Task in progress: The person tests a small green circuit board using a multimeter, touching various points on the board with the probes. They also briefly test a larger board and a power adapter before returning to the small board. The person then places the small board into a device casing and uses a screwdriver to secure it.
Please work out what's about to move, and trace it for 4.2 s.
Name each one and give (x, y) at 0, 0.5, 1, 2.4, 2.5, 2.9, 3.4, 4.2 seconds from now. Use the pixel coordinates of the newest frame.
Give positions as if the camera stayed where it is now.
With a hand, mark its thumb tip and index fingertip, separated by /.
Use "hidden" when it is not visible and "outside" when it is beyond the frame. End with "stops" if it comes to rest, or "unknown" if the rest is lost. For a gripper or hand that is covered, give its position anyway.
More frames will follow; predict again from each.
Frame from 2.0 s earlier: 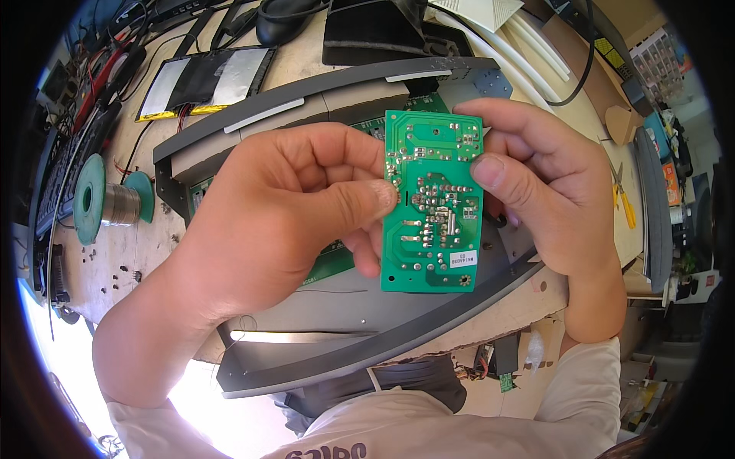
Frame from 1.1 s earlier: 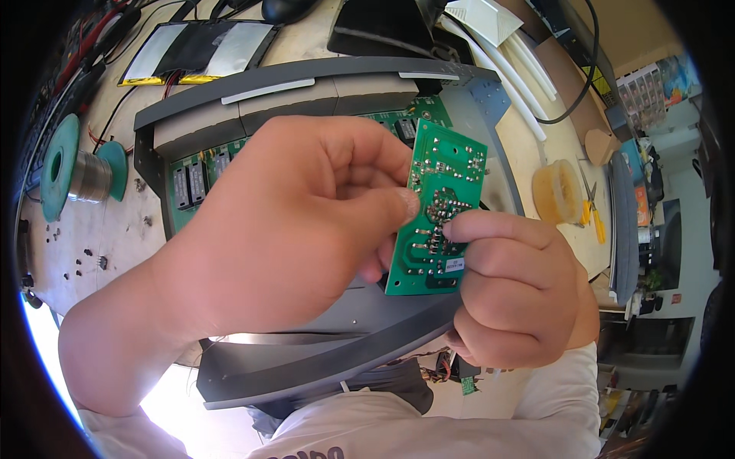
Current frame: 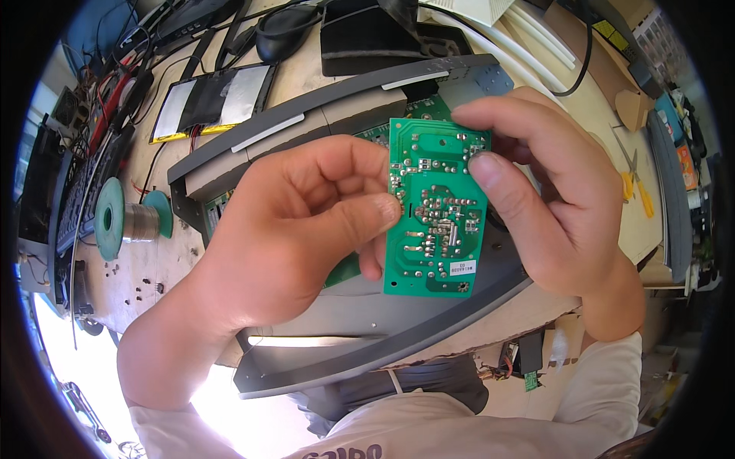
small green circuit board with tan component side: (438, 208) (436, 211) (431, 214) (422, 237) stops
left hand: (391, 204)/(404, 183) (393, 201)/(405, 185) (384, 192)/(398, 186) (108, 359)/(97, 353) (107, 359)/(102, 353) (98, 350)/(88, 345) (103, 354)/(92, 349) (96, 131)/(85, 110)
right hand: (485, 168)/(465, 118) (479, 162)/(461, 122) (467, 162)/(451, 124) (613, 150)/(601, 129) (614, 155)/(609, 134) (614, 199)/(607, 171) (617, 237)/(610, 219) (621, 302)/(622, 285)

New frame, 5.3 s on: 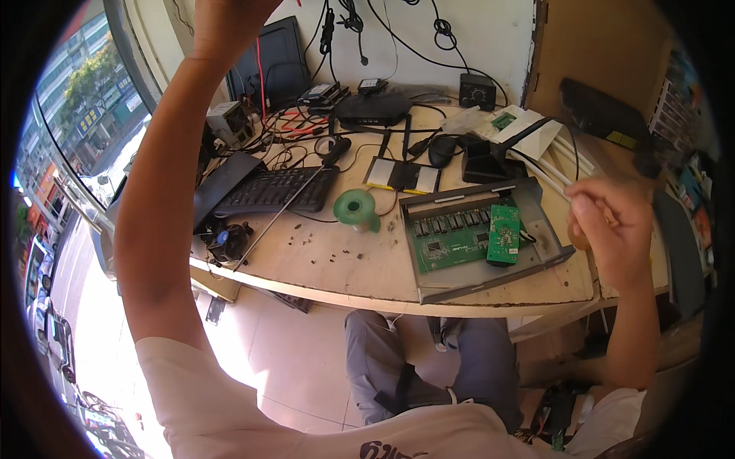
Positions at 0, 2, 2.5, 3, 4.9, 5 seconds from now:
red and black multimeter: hidden hidden (661, 334) (581, 341) (523, 329) (522, 330)
red test probe with lead: (260, 57) (393, 223) (391, 210) (392, 347) (491, 390) (491, 390)
left hand: outside (390, 260)/(405, 248) (390, 235)/(396, 225) (380, 403)/(385, 403) (480, 361)/(499, 296) (480, 361)/(498, 296)

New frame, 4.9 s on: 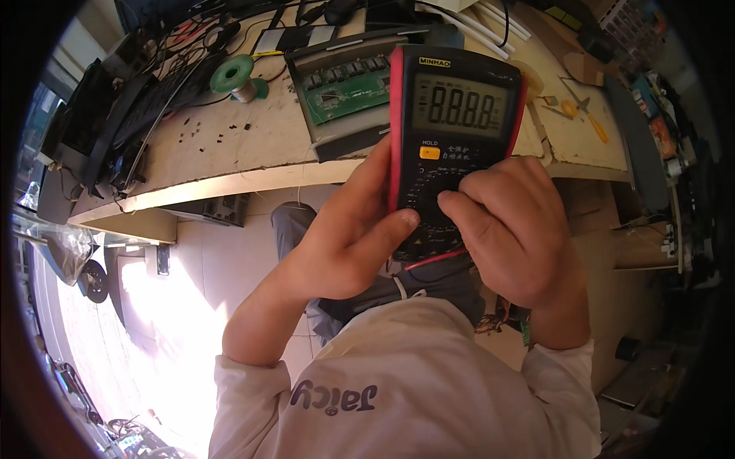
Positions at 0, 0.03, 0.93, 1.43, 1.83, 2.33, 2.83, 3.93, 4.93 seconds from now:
red and black multimeter: (450, 151) (450, 152) (256, 73) (379, 70) (368, 47) (346, 28) outside (299, 30) (299, 30)
red test probe with lead: (431, 260) (431, 260) (404, 254) (378, 246) (400, 222) (408, 174) (562, 249) (448, 131) (473, 56)
black test probe with red tip and lead: hidden hidden (450, 220) (420, 237) (440, 180) (526, 229) (554, 247) (506, 183) (410, 105)
left hand: (406, 220)/(413, 126) (405, 220)/(412, 127) (249, 179)/(215, 102) (286, 129)/(277, 56) (311, 93)/(286, 38) (305, 117)/(248, 45) outside (445, 161)/(474, 114) (410, 121)/(406, 91)
right hand: (460, 224)/(455, 195) (460, 223)/(454, 197) (431, 275)/(421, 247) (387, 301)/(367, 217) (425, 206)/(411, 174) (406, 201)/(362, 235) (564, 246)/(560, 253) (472, 206)/(471, 147) (477, 56)/(464, 59)

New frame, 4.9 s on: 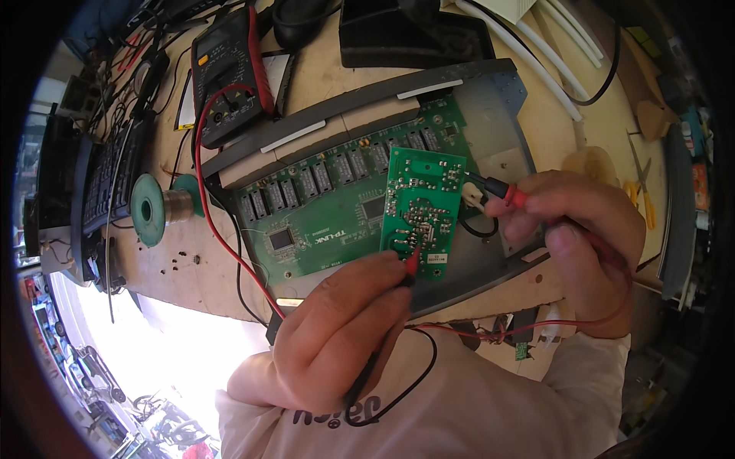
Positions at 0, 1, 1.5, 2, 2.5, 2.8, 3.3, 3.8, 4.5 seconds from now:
red test probe with lead: (540, 208) (479, 257) (475, 257) (476, 256) (479, 258) (482, 256) (481, 257) (479, 259) (474, 258)
black test probe with red tip and lead: (401, 293) (395, 280) (395, 281) (394, 279) (395, 280) (399, 278) (408, 274) (402, 277) (400, 277)
right hand: (545, 245)/(521, 213) (496, 270)/(476, 260) (487, 271)/(468, 259) (487, 272)/(469, 256) (495, 269)/(476, 259) (495, 263)/(481, 256) (492, 266)/(481, 259) (485, 272)/(475, 254) (496, 265)/(476, 257)

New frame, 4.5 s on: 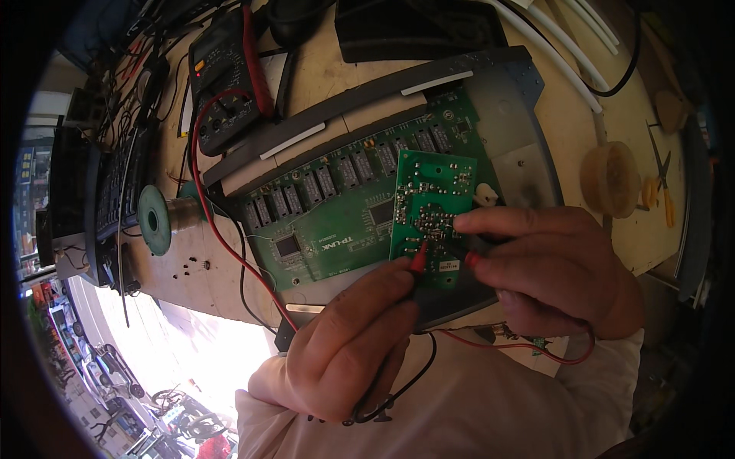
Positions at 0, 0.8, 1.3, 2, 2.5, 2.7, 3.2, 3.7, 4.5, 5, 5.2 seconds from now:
red test probe with lead: (488, 266) (485, 264) (489, 268) (489, 269) (486, 266) (489, 268) (488, 267) (488, 267) (525, 158) (536, 182) (540, 185)
right hand: (511, 274)/(489, 266) (502, 279)/(486, 265) (508, 281)/(490, 266) (500, 296)/(491, 270) (497, 290)/(489, 267) (503, 287)/(491, 269) (504, 290)/(491, 270) (504, 284)/(491, 268) (486, 256)/(486, 176) (496, 232)/(484, 193) (503, 228)/(488, 193)

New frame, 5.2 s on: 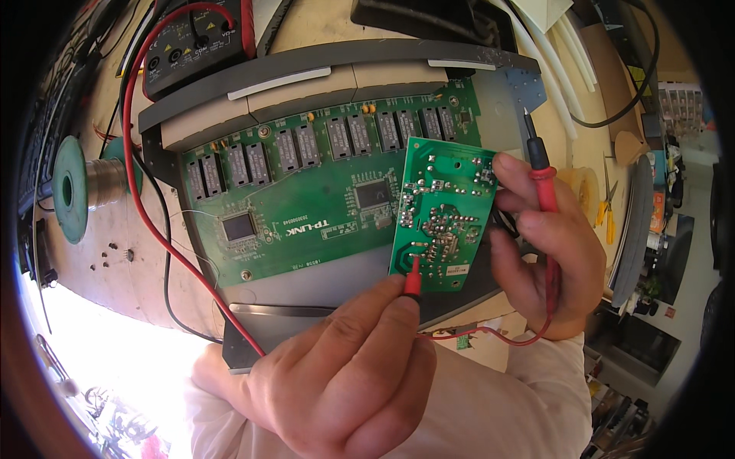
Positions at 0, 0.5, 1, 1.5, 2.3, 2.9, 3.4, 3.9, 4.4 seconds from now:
small green circuit board with tan component side: (443, 216) (467, 219) (525, 210) (562, 198) (565, 224) (511, 190) (510, 181) (482, 134) (523, 151)
red test probe with lead: (547, 197) (573, 173) (591, 196) (554, 107) (553, 142) (558, 119) (580, 268) (534, 137) (569, 176)
black test probe with red tip and lead: (411, 298) (337, 271) (457, 227) (427, 332) (444, 388) (423, 167) (408, 138) (234, 183) (323, 337)
left hand: (380, 310)/(387, 319) (356, 309)/(387, 275) (484, 277)/(508, 272) (449, 281)/(498, 173) (493, 332)/(536, 258) (479, 169)/(464, 99) (460, 145)/(457, 96) (365, 129)/(398, 89) (351, 318)/(380, 286)
right hand: (491, 231)/(510, 198) (518, 218)/(548, 174) (538, 229)/(575, 153) (600, 133)/(562, 95) (612, 162)/(550, 121) (528, 118)/(506, 71) (539, 271)/(567, 281) (500, 162)/(519, 108) (517, 194)/(555, 162)

